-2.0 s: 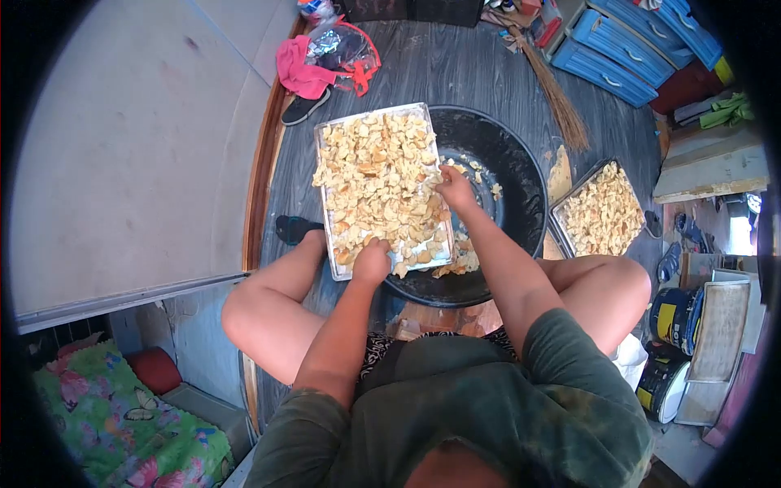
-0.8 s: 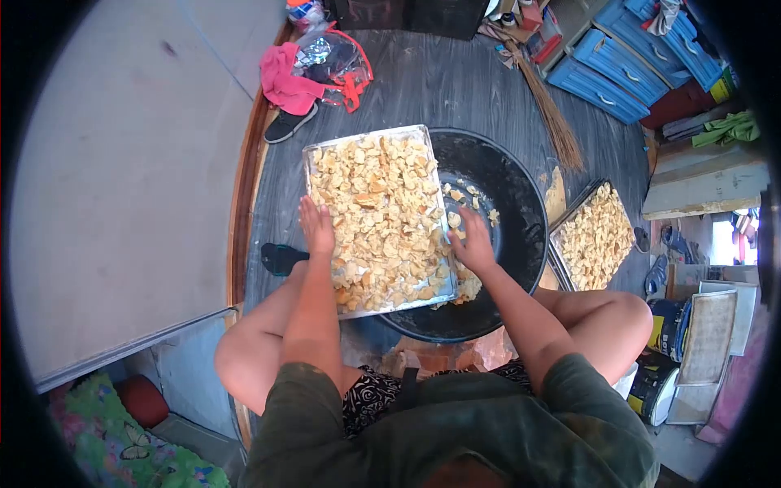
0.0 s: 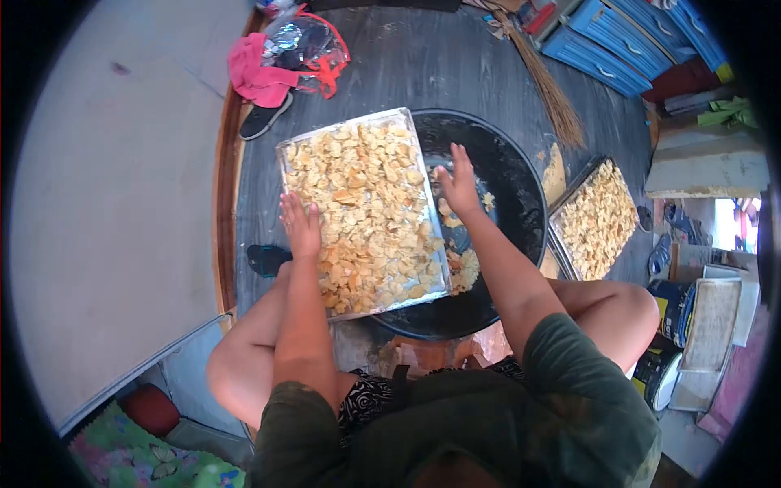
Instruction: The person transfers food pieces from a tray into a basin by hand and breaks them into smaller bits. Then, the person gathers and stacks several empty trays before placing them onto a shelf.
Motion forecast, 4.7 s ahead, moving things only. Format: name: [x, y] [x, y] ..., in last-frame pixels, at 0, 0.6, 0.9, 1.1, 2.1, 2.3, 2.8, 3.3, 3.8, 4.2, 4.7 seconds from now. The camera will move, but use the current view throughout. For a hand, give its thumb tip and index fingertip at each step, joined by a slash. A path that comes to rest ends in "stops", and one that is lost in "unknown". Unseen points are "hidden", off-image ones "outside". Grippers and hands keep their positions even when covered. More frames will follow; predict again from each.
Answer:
handful of bread pieces: hidden hidden [468, 238] [470, 198] [404, 246] [422, 266] [418, 284] [404, 262] [423, 260] [428, 265] [431, 252]
left hand: [310, 204]/[286, 195] [290, 210]/[284, 205] [287, 207]/[286, 206] [282, 192]/[279, 192] [386, 262]/[390, 253] [410, 287]/[411, 275] [411, 262]/[422, 264] [390, 260]/[392, 256] [302, 257]/[297, 250] [292, 253]/[288, 247] [288, 227]/[288, 219]
right hand: [440, 173]/[455, 151] [450, 292]/[447, 281] [464, 247]/[463, 243] [463, 207]/[463, 206] [411, 257]/[404, 244] [429, 278]/[422, 265] [417, 295]/[410, 273] [396, 272]/[397, 261] [414, 268]/[414, 262] [421, 268]/[422, 261] [424, 260]/[426, 252]

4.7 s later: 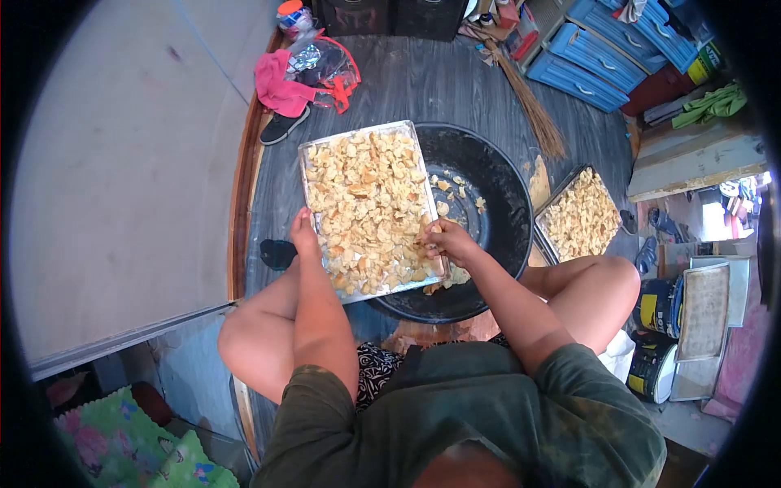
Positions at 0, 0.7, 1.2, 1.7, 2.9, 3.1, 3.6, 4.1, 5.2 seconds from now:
handful of bread pieces: [432, 232] [457, 215] [421, 141] hidden hidden hidden hidden hidden hidden
left hand: [305, 215]/[305, 209] [300, 216]/[296, 215] [290, 200]/[296, 202] [297, 186]/[303, 188] [342, 194]/[319, 190] unknown
right hand: [426, 238]/[427, 232] [451, 216]/[454, 211] [415, 149]/[415, 145] [401, 130]/[395, 122] [378, 185]/[367, 170] [380, 177]/[373, 169] [393, 214]/[389, 207] [375, 263]/[367, 255] [447, 250]/[443, 246]

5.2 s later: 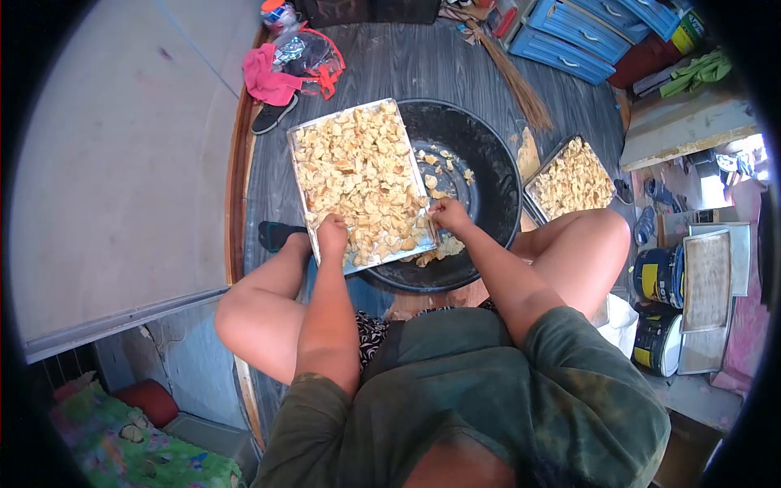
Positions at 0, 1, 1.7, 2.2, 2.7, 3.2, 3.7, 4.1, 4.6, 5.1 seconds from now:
left hand: [339, 227]/[339, 221] [405, 249]/[406, 247] [357, 197]/[355, 195] [360, 146]/[363, 143] [341, 148]/[340, 142] [348, 149]/[346, 147] [355, 152]/[354, 145] [343, 155]/[345, 148] [320, 153]/[319, 150] [298, 164]/[290, 170]
right hand: [434, 218]/[430, 214] [443, 235]/[450, 226] [447, 238]/[450, 241] [367, 152]/[368, 144] [361, 149]/[358, 146] [357, 144]/[357, 140] [370, 142]/[370, 143] [376, 148]/[372, 146] [363, 163]/[360, 160] [339, 179]/[332, 158]

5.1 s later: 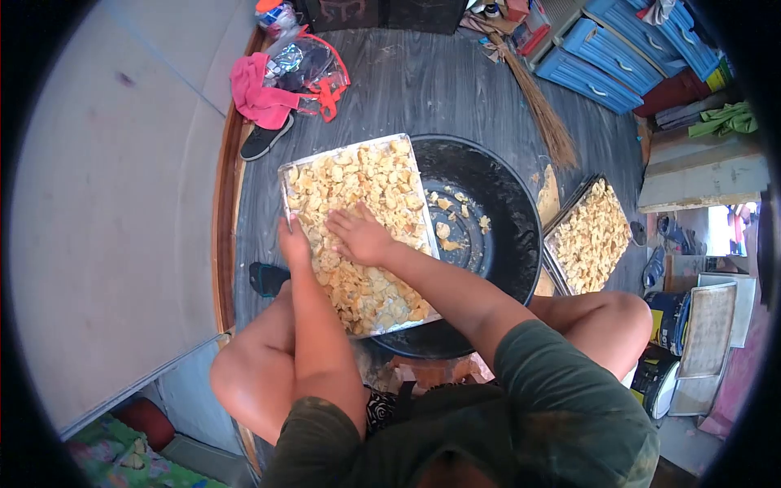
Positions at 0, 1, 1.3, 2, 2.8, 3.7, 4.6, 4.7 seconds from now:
metal tray full of bread pieces: [362, 235] [368, 238] [375, 241] [518, 216] [536, 192] stops
left hand: [291, 215]/[283, 218] [274, 235]/[294, 243] [277, 239]/[300, 238] [450, 159]/[463, 170] [512, 144]/[511, 157] [469, 175]/[471, 161] [288, 245]/[308, 239] [319, 268]/[329, 251]
right hand: [339, 243]/[331, 217] [436, 224]/[425, 229] [447, 223]/[438, 225] [577, 249]/[565, 245] [572, 231]/[565, 227] [589, 223]/[595, 220] [305, 269]/[316, 261] [306, 299]/[312, 287]

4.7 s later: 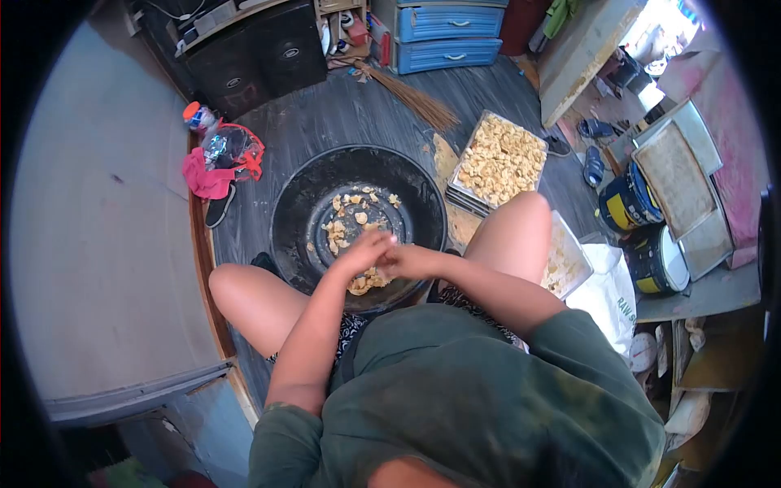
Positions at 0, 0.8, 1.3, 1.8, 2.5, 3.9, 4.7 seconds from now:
empty greasy baking tray: [563, 260] [563, 260] [563, 260] [563, 260] [563, 260] [563, 260] [578, 266]
left hand: [387, 240]/[383, 234] [387, 245]/[381, 244] [393, 230]/[391, 232] [415, 220]/[412, 217] [557, 247]/[556, 242] [545, 245]/[541, 244] [547, 241]/[544, 241]
right hand: [385, 273]/[381, 267] [495, 312]/[487, 306] [523, 305]/[518, 314] [500, 315]/[500, 307] [536, 324]/[529, 319] [503, 329]/[497, 332] [573, 307]/[566, 303]

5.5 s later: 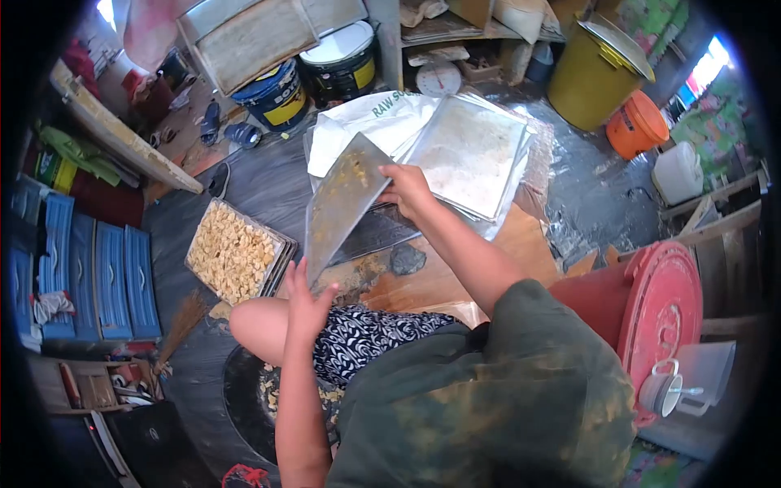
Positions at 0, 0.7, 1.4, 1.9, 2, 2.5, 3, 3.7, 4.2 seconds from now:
empty greasy baking tray: [344, 205] [365, 162] [350, 183] [334, 167] [327, 173] [318, 191] [314, 194] [313, 191] [310, 198]
stack of tarnished baking trays: [442, 29] [442, 29] [442, 29] [442, 29] [442, 29] [442, 29] [440, 23] [446, 27] [471, 55]
crumpled white plastic bag: [423, 11] [423, 11] [423, 11] [423, 11] [423, 11] [423, 11] [423, 11] [433, 11] [460, 35]
left hand: [330, 287]/[300, 259] [364, 264]/[339, 228] [366, 235]/[328, 202] [336, 189]/[315, 165] [329, 193]/[307, 171] [310, 224]/[295, 211] [310, 227]/[301, 223] [312, 220]/[294, 208] [307, 232]/[287, 215]
right hand: [386, 168]/[380, 174] [385, 112]/[384, 117] [331, 102]/[337, 109] [415, 57]/[410, 60] [421, 50]/[417, 52] [413, 37]/[414, 41] [415, 39]/[415, 42] [432, 44]/[432, 45] [460, 93]/[464, 91]

